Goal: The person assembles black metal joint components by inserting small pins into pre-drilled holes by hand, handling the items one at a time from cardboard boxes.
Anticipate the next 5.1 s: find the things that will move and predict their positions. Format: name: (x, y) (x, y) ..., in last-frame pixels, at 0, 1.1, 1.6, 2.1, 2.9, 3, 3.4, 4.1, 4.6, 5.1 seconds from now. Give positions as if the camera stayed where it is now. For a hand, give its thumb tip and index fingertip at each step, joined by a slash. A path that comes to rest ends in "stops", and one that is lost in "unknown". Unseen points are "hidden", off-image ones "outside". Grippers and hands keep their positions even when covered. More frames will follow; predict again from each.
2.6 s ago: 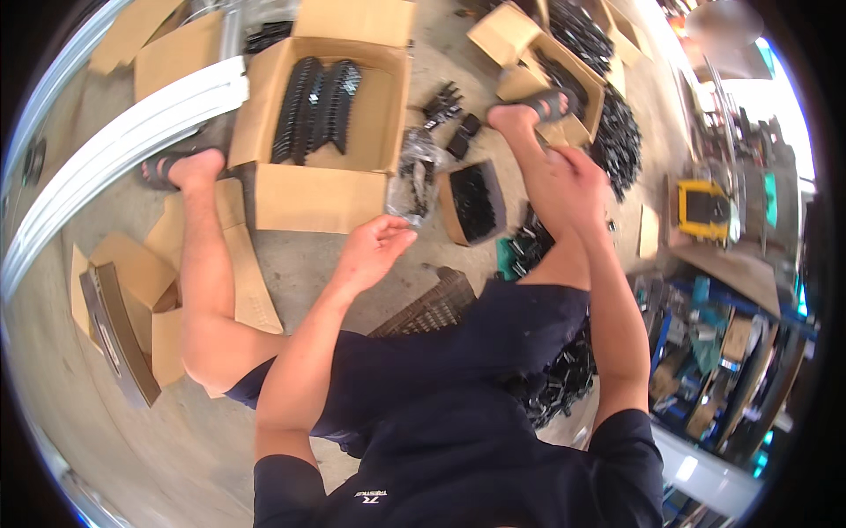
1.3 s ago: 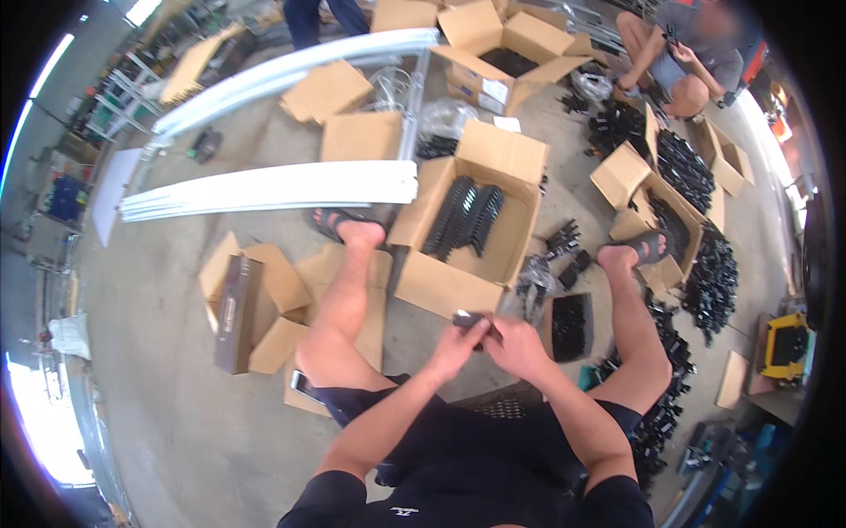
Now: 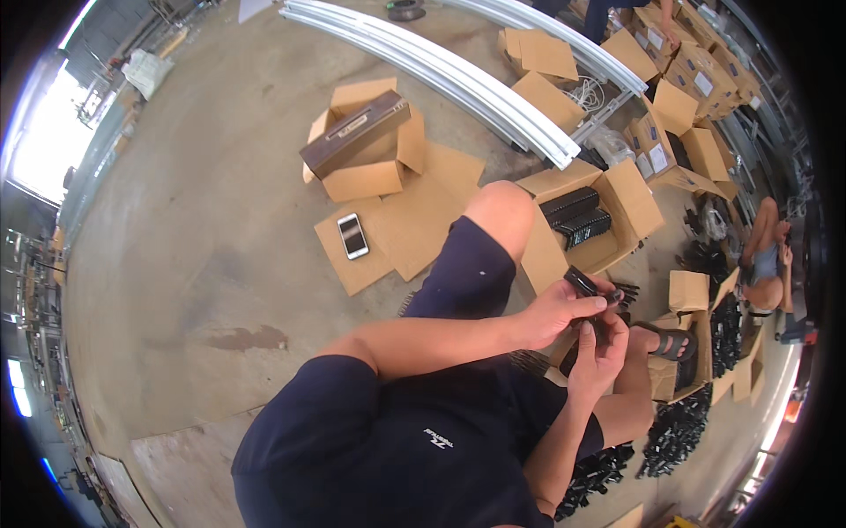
black metal angled joint half: (583, 284) (601, 313) (619, 295) (696, 249) (643, 269) (641, 267) (642, 271) (634, 261) (633, 261) (628, 276)
black metal angled joint half: (611, 300) (594, 335) (615, 316) (703, 310) (664, 299) (656, 299) (652, 302) (655, 290) (657, 292) (652, 303)
left hand: (602, 306)/(613, 291) (362, 230)/(338, 227) (377, 222)/(352, 218) (676, 281)/(665, 274) (645, 278)/(650, 287) (641, 273)/(647, 285) (640, 277)/(641, 293) (638, 288)/(644, 280) (638, 290)/(646, 277) (625, 300)/(635, 287)
right hand: (587, 329)/(607, 315) (590, 332)/(597, 327) (614, 311)/(619, 308) (696, 309)/(697, 306) (661, 297)/(668, 293) (653, 298)/(661, 290) (646, 301)/(654, 290) (647, 297)/(663, 279) (651, 298)/(663, 283) (643, 299)/(653, 285)

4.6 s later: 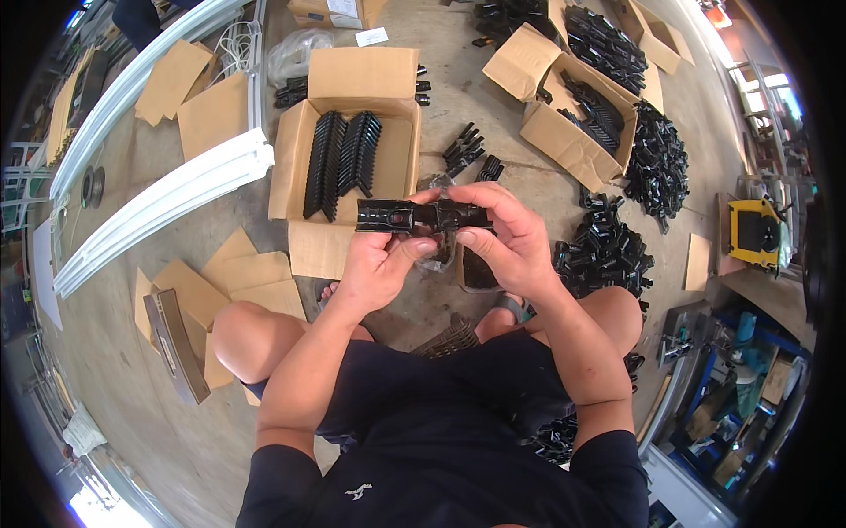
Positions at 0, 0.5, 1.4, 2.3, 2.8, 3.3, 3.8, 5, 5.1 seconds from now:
black metal angled joint half: (390, 216) (412, 220) (406, 211) (410, 220) (426, 233) hidden hidden (375, 147) (373, 145)
black metal angled joint half: (459, 216) (470, 229) (417, 184) (428, 212) (443, 220) (441, 219) hidden (428, 176) (427, 173)
small black pin: hidden hidden hidden (477, 203) (439, 222) hidden hidden hidden hidden
left hand: (434, 242)/(431, 197) (439, 250)/(436, 212) (420, 223)/(389, 172) (417, 233)/(403, 175) (430, 246)/(422, 182) (430, 241)/(424, 181) (432, 245)/(436, 190) (397, 180)/(389, 175) (399, 175)/(391, 173)
right hand: (459, 235)/(455, 193) (451, 245)/(447, 208) (476, 252)/(482, 249) (484, 216)/(481, 201) (457, 241)/(451, 227) (450, 240)/(444, 222) (453, 244)/(446, 221) (434, 244)/(432, 238) (437, 242)/(435, 236)

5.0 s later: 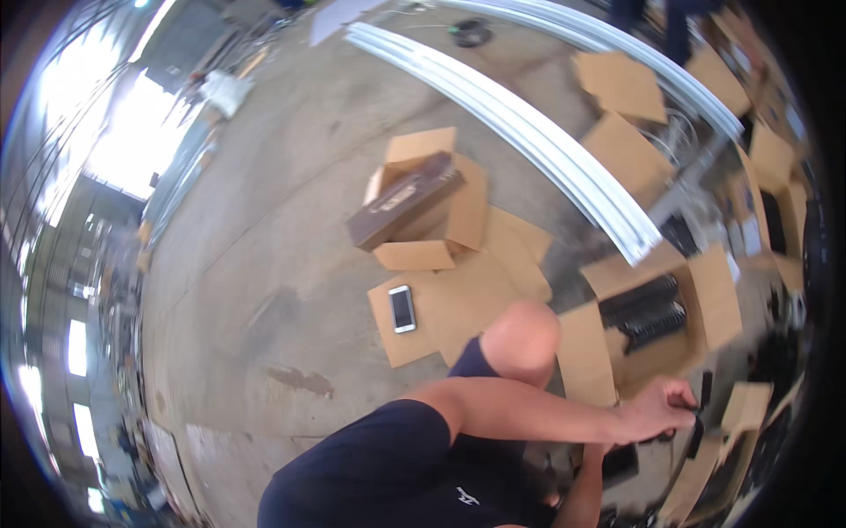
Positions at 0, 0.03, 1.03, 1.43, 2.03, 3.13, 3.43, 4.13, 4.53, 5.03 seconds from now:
black metal angled joint half: (695, 437) (696, 433) (700, 413) (696, 416) (698, 415) (696, 425) stops
left hand: (689, 418)/(688, 408) (691, 416)/(689, 407) (685, 398)/(683, 394) (682, 403)/(683, 396) (684, 403)/(685, 395) (682, 414)/(683, 405) stops
right hand: (593, 419)/(596, 414) (595, 420)/(599, 415) (688, 433)/(693, 427) (688, 419)/(688, 413) (690, 416)/(690, 411) (688, 425)/(687, 418) stops

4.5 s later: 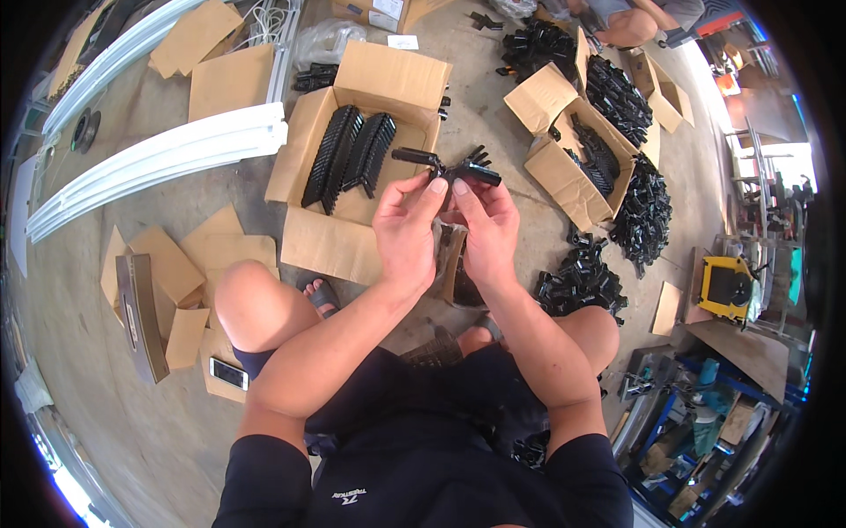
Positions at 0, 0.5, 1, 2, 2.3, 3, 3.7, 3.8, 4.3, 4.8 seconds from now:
black metal angled joint half: (418, 158) (417, 156) (385, 128) (363, 157) (398, 200) (449, 196) (410, 161) (407, 157) (440, 188) (462, 242)
black metal angled joint half: (475, 173) (472, 172) (449, 137) (423, 188) (416, 183) (432, 197) (446, 211) (442, 208) (472, 242) (487, 298)
black metal joint clamp piece: hidden (452, 173) (452, 173) (487, 182) (497, 156) (536, 305) (536, 264) (536, 259) (535, 234) (530, 283)
left hand: (438, 185)/(432, 179) (438, 182)/(431, 175) (406, 153)/(400, 146) (357, 166)/(387, 145) (422, 199)/(422, 171) (462, 219)/(477, 201) (423, 167)/(435, 162) (419, 166)/(433, 161) (446, 214)/(466, 197) (464, 271)/(483, 260)
right hand: (462, 182)/(458, 178) (461, 180)/(459, 176) (493, 159)/(489, 170) (480, 197)/(483, 195) (506, 165)/(500, 157) (477, 233)/(471, 212) (472, 289)/(477, 278) (481, 286)/(482, 279) (510, 230)/(499, 192) (515, 259)/(507, 216)

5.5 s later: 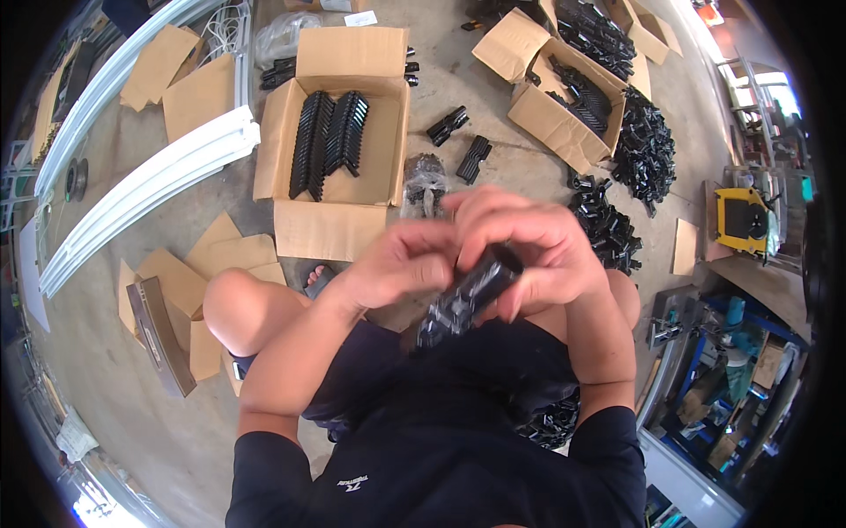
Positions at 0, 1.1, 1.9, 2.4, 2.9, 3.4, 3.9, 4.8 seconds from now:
black metal angled joint half: (484, 279) (474, 188) (460, 191) (461, 198) (460, 199) (444, 172) (443, 200) (442, 179)
black metal angled joint half: (440, 323) (467, 245) (421, 218) (430, 220) (449, 261) (430, 236) hidden hidden
black metal joint clamp piece: (465, 301) (478, 235) (442, 206) (448, 209) (474, 244) (469, 217) hidden hidden
left hand: (451, 273)/(479, 259) (463, 219)/(468, 194) (450, 220)/(453, 187) (452, 227)/(455, 192) (455, 228)/(462, 211) (436, 187)/(455, 178) (447, 225)/(435, 205) (441, 207)/(424, 196)
right hand: (507, 331)/(473, 263) (461, 199)/(469, 173) (457, 206)/(463, 177) (456, 213)/(462, 187) (458, 203)/(461, 190) (474, 197)/(484, 200) (467, 223)/(472, 214) (501, 161)/(497, 157)

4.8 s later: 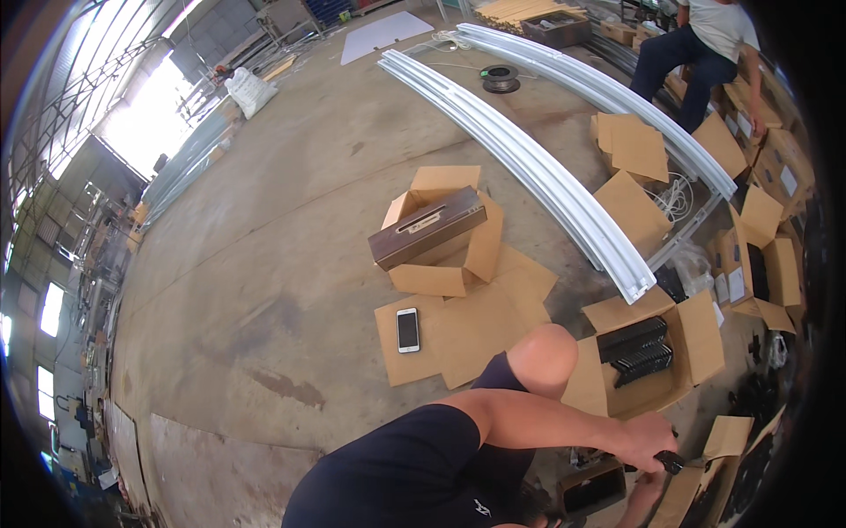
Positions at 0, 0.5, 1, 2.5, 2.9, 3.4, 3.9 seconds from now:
black metal angled joint half: (669, 461) (665, 463) (653, 456) (674, 471) (676, 459) (685, 447) (690, 433)
small black pin: hidden (692, 475) (662, 457) hidden hidden hidden hidden
left hand: (653, 468)/(654, 455) (653, 469)/(663, 455) (638, 462)/(656, 447) (658, 480)/(659, 471) (671, 467)/(678, 456) (682, 442)/(684, 438) (687, 425)/(689, 426)
right hand: (649, 478)/(650, 474) (688, 484)/(698, 478) (657, 466)/(664, 461) (673, 484)/(684, 467) (676, 468)/(684, 454) unknown

